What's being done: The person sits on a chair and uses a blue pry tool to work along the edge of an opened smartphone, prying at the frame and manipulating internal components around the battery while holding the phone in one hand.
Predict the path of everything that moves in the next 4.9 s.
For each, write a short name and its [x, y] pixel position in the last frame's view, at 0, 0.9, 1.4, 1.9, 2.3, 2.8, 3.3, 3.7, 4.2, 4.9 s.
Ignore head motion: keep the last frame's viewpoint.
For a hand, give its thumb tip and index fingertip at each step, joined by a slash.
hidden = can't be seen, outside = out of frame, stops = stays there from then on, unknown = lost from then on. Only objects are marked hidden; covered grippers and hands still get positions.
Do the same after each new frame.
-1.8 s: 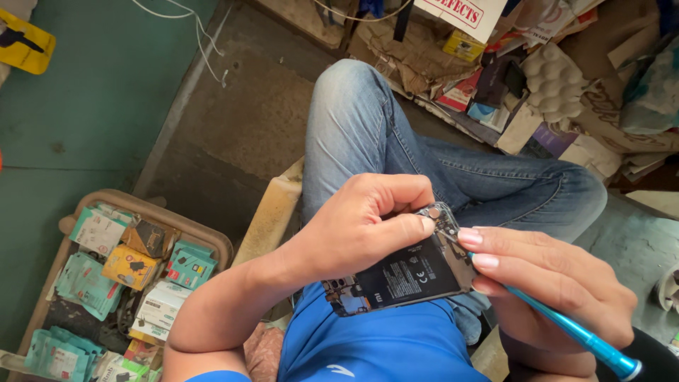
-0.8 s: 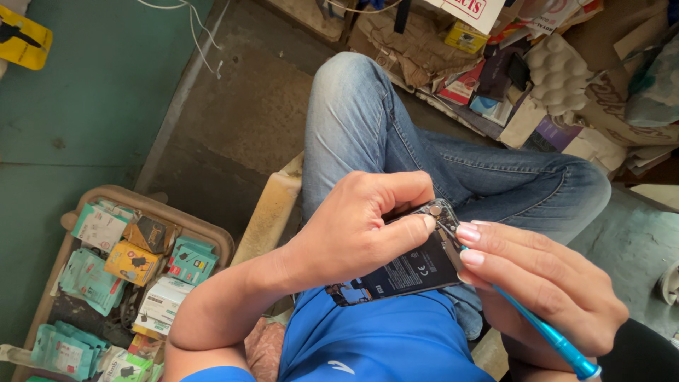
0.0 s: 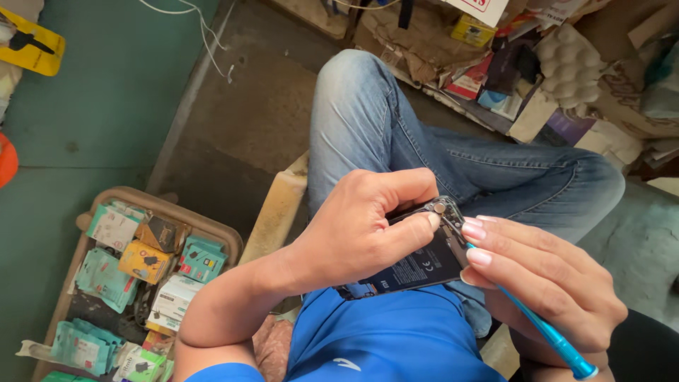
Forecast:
opened smartphone with exposed battery: [401, 257] [407, 254] [413, 249] [419, 225] [426, 226] [412, 234] [424, 236] stops
blue screwdriver-style pry tool: [528, 313] [528, 305] [556, 300] [493, 211] [504, 205] [538, 185] [531, 259] [508, 256] [517, 253] [527, 252]
left hand: [430, 222]/[421, 217] [431, 221]/[422, 216] [432, 215]/[422, 210] [436, 215]/[419, 207] [419, 253]/[424, 209] [405, 207]/[443, 168] [416, 227]/[433, 145] [432, 249]/[437, 158] [439, 248]/[444, 157] [436, 249]/[445, 160]
right hand: [459, 260]/[479, 248] [467, 257]/[489, 243] [506, 249]/[523, 230] [454, 221]/[456, 198] [470, 212]/[466, 201] [508, 184]/[505, 163] [503, 245]/[508, 213] [487, 235]/[490, 215] [499, 234]/[496, 212] [503, 232]/[497, 211]

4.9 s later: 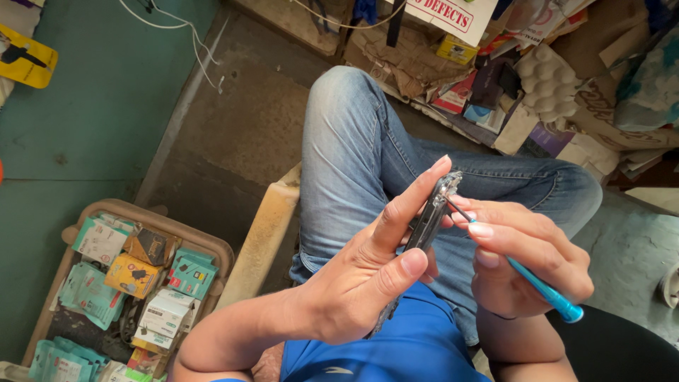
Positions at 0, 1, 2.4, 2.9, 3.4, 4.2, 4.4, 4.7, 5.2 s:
opened smartphone with exposed battery: [417, 248] [406, 238] [423, 227] [422, 229] [422, 230] [421, 232] [420, 233] [419, 236] [421, 249]
blue screwdriver-style pry tool: [511, 262] [551, 202] [514, 228] [514, 230] [513, 228] [517, 225] [515, 225] [513, 225] [595, 220]
left hand: [423, 261]/[431, 173] [366, 223]/[410, 146] [411, 196]/[416, 177] [412, 197]/[417, 181] [414, 194]/[418, 178] [415, 194]/[419, 178] [414, 194]/[418, 178] [413, 193]/[417, 178] [419, 196]/[425, 188]
right hand: [487, 243]/[482, 222] [527, 206]/[529, 176] [449, 221]/[477, 206] [447, 223]/[477, 207] [449, 223]/[477, 205] [451, 221]/[476, 212] [449, 223]/[474, 216] [450, 225]/[471, 215] [571, 236]/[550, 200]

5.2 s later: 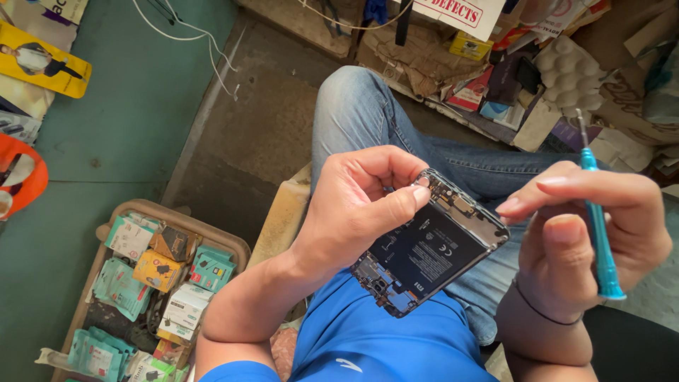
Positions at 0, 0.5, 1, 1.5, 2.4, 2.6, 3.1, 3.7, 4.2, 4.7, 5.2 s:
opened smartphone with exposed battery: [425, 243] [425, 238] [430, 231] [427, 233] [425, 230] [425, 230] [428, 230] [422, 232] [406, 183] [381, 201] [401, 230]
blue screwdriver-style pry tool: [596, 212] [569, 211] [514, 222] [511, 222] [509, 227] [505, 225] [512, 226] [508, 225] [494, 221] [472, 250] [537, 261]
left hand: [424, 191]/[430, 183] [426, 191]/[432, 183] [427, 209]/[425, 195] [427, 210]/[425, 197] [435, 216]/[431, 198] [431, 215]/[429, 199] [441, 215]/[434, 201] [439, 215]/[434, 201] [295, 220]/[356, 143] [303, 198]/[393, 153] [325, 189]/[435, 194]
right hand: [570, 228]/[553, 194] [528, 224]/[527, 194] [476, 221]/[479, 214] [474, 221]/[477, 214] [468, 221]/[475, 216] [467, 220]/[473, 214] [473, 219]/[479, 213] [471, 219]/[475, 215] [477, 193]/[469, 194] [486, 254]/[456, 242] [531, 254]/[526, 239]

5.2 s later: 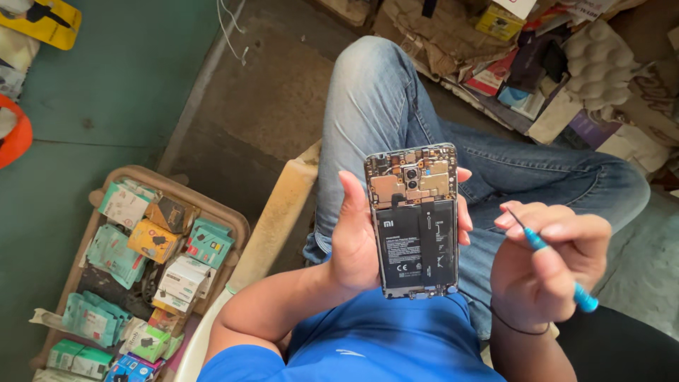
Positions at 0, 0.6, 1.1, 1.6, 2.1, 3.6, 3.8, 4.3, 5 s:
opened smartphone with exposed battery: [414, 221] [421, 238] [420, 238] [418, 239] [417, 239] [429, 238] stops
blue screwdriver-style pry tool: [552, 261] [523, 290] [530, 290] [528, 289] [528, 289] [551, 285] [523, 269] [468, 256] [569, 210]
left hand: [335, 171]/[452, 184] [346, 186]/[460, 192] [344, 188]/[461, 203] [344, 188]/[461, 203] [343, 188]/[461, 203] [359, 187]/[467, 203] [362, 194]/[465, 192] [366, 213]/[458, 207] [360, 190]/[471, 215]
right hand: [547, 254]/[542, 238] [494, 258]/[517, 251] [504, 257]/[528, 251] [501, 256]/[525, 251] [501, 256]/[524, 249] [527, 276]/[546, 252] [472, 257]/[477, 252] [433, 255]/[431, 232] [502, 214]/[545, 199]

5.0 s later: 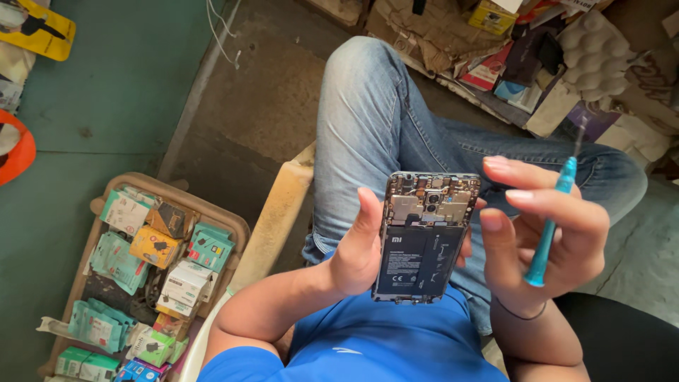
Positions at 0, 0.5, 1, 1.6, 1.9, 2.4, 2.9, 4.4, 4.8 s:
opened smartphone with exposed battery: [422, 238] [424, 243] [429, 245] [430, 230] [432, 228] [430, 229] [428, 233] [434, 226] [438, 224]
blue screwdriver-style pry tool: [558, 202] [532, 185] [534, 177] [537, 176] [542, 182] [542, 185] [533, 184] [555, 203] [567, 213]
left hand: [354, 188]/[465, 209] [356, 199]/[464, 226] [366, 216]/[465, 230] [414, 214]/[420, 196] [411, 204]/[419, 195] [411, 201]/[413, 201] [407, 207]/[411, 205] [424, 215]/[408, 203] [419, 212]/[408, 201]
right hand: [494, 207]/[535, 192] [480, 209]/[511, 183] [480, 210]/[518, 191] [478, 210]/[524, 186] [478, 211]/[527, 192] [474, 213]/[526, 197] [471, 219]/[517, 194] [484, 228]/[539, 213] [485, 231]/[547, 224]

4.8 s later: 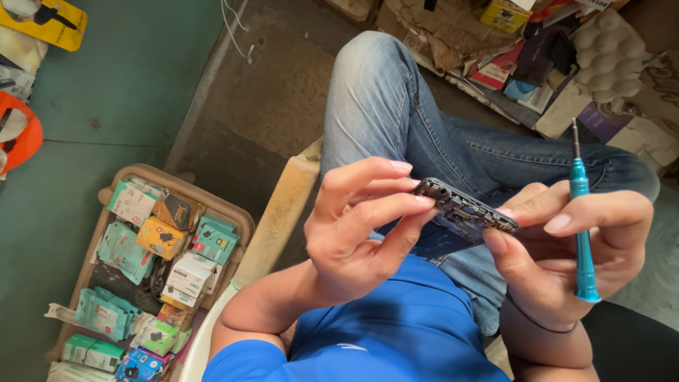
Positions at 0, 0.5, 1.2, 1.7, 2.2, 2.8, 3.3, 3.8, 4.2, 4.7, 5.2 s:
opened smartphone with exposed battery: [448, 221] [447, 219] [447, 219] [448, 231] [418, 234] [375, 263] [372, 271] [376, 284] [379, 283] [380, 285] [380, 273]
blue screwdriver-style pry tool: [581, 212] [584, 214] [584, 212] [578, 218] [529, 191] [475, 190] [470, 191] [467, 185] [466, 183] [466, 183] [481, 189]
left hand: [429, 208]/[419, 197] [427, 205]/[421, 194] [427, 204]/[417, 187] [414, 220]/[420, 194] [388, 220]/[390, 188] [339, 251]/[340, 212] [332, 256]/[338, 219] [348, 235]/[341, 208] [343, 240]/[344, 205] [344, 237]/[346, 206] [349, 220]/[355, 199]
right hand: [495, 230]/[560, 223] [497, 229]/[564, 220] [497, 229]/[563, 222] [493, 234]/[555, 232] [462, 221]/[512, 202] [422, 231]/[460, 199] [421, 235]/[456, 200] [428, 227]/[454, 194] [431, 222]/[455, 192] [430, 222]/[454, 192] [433, 231]/[471, 205]

